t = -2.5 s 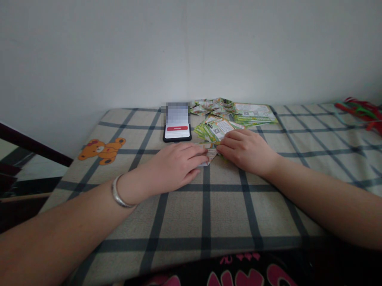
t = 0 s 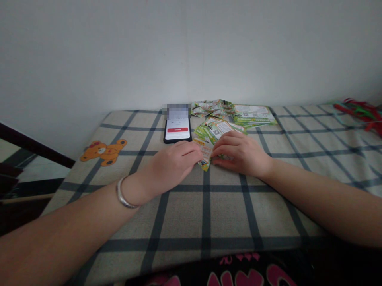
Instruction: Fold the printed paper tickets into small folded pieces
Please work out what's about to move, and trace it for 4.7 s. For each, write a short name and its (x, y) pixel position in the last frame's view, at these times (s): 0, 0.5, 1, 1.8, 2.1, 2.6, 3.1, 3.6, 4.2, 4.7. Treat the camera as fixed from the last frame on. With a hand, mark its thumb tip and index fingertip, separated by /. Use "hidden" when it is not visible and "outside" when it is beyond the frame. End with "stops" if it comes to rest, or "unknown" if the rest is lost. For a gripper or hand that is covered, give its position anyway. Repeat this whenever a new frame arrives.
left hand: (195, 157)/(200, 161) (190, 155)/(197, 158) (190, 156)/(193, 157) (191, 150)/(197, 137) (192, 151)/(199, 139) (195, 160)/(205, 161) (197, 165)/(206, 163) (197, 166)/(206, 165) (197, 169)/(208, 172) (197, 169)/(207, 173)
right hand: (215, 161)/(212, 158) (219, 154)/(212, 151) (221, 152)/(215, 152) (220, 147)/(219, 143) (218, 147)/(216, 141) (218, 149)/(215, 142) (224, 152)/(215, 151) (220, 159)/(214, 160) (219, 162)/(215, 163) (212, 158)/(211, 159)

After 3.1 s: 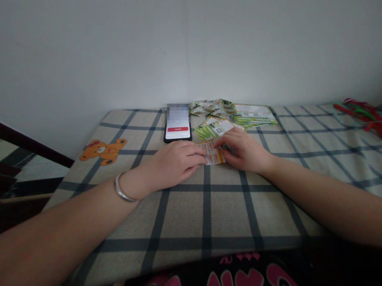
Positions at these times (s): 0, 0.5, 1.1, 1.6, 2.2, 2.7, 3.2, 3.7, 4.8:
left hand: (198, 165)/(207, 163) (198, 166)/(207, 165) (198, 168)/(209, 172) (198, 168)/(208, 172) (198, 169)/(210, 168) (199, 170)/(208, 169) (197, 166)/(207, 166) stops
right hand: (226, 152)/(216, 150) (222, 159)/(215, 159) (220, 162)/(217, 162) (213, 158)/(212, 158) (210, 157)/(210, 156) (216, 162)/(212, 160) stops

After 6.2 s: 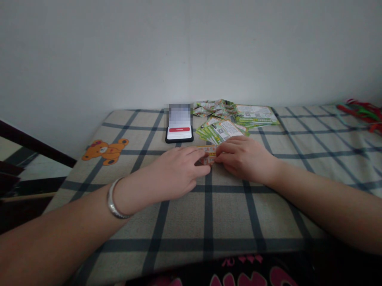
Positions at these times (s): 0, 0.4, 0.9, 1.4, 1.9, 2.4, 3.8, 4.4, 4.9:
partly folded printed paper ticket: (208, 154) (210, 153) (209, 155) (209, 155) (208, 155) (211, 154) (210, 161) (211, 163) (210, 165)
left hand: (197, 177)/(206, 169) (197, 176)/(208, 169) (193, 172)/(206, 172) (190, 170)/(207, 170) (194, 168)/(203, 167) (200, 177)/(212, 166) (196, 164)/(201, 164) (198, 168)/(203, 169) (205, 183)/(206, 165)
right hand: (221, 160)/(217, 162) (226, 154)/(225, 157) (228, 152)/(227, 156) (229, 153)/(225, 155) (229, 152)/(223, 153) (223, 154)/(214, 145) (222, 162)/(222, 163) (222, 161)/(212, 145) (220, 157)/(214, 146)

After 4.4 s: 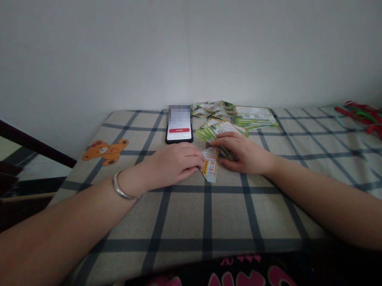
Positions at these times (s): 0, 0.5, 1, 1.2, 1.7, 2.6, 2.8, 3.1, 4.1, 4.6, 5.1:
left hand: (197, 168)/(202, 169) (204, 183)/(205, 165) (196, 173)/(202, 161) (198, 173)/(201, 159) (203, 176)/(205, 156) (202, 172)/(201, 164) (203, 170)/(197, 166) (201, 166)/(193, 167) (200, 161)/(193, 162) (200, 161)/(193, 161) (199, 161)/(198, 159)
right hand: (221, 161)/(211, 146) (220, 158)/(213, 147) (219, 163)/(213, 152) (218, 162)/(212, 151) (216, 163)/(215, 161) (213, 171)/(216, 169) (214, 171)/(215, 168) (213, 172)/(212, 167) (211, 162)/(210, 161) stops

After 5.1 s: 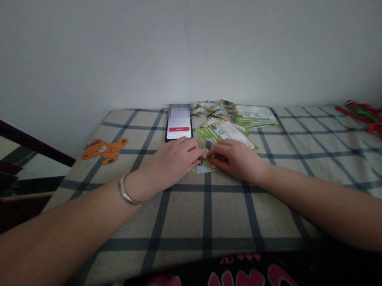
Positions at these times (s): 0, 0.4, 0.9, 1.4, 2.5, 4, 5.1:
left hand: (199, 160)/(198, 158) (200, 164)/(208, 165) (199, 165)/(206, 165) (197, 165)/(203, 165) (185, 161)/(194, 170) (196, 163)/(200, 157) (202, 164)/(207, 152)
right hand: (210, 160)/(207, 159) (214, 159)/(208, 159) (216, 163)/(208, 166) (215, 166)/(211, 167) (227, 160)/(223, 167) (220, 161)/(216, 156) (219, 162)/(216, 160)

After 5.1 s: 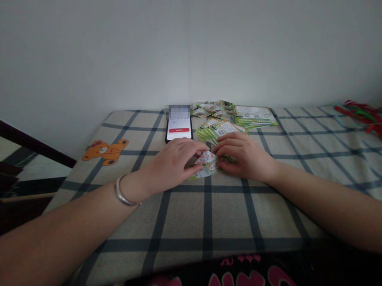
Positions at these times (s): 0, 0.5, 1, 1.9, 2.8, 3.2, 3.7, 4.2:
partly folded printed paper ticket: (206, 164) (213, 157) (208, 166) (209, 163) (209, 169) (209, 171) (207, 175) (206, 166)
left hand: (202, 165)/(207, 153) (200, 160)/(208, 159) (203, 175)/(203, 167) (197, 168)/(208, 167) (197, 166)/(203, 170) (197, 168)/(204, 172) (198, 171)/(206, 167) (198, 165)/(201, 165)
right hand: (219, 163)/(216, 160) (222, 157)/(220, 157) (219, 163)/(218, 164) (222, 156)/(214, 150) (224, 159)/(211, 147) (224, 163)/(210, 156) (221, 171)/(209, 163) (216, 172)/(210, 157)

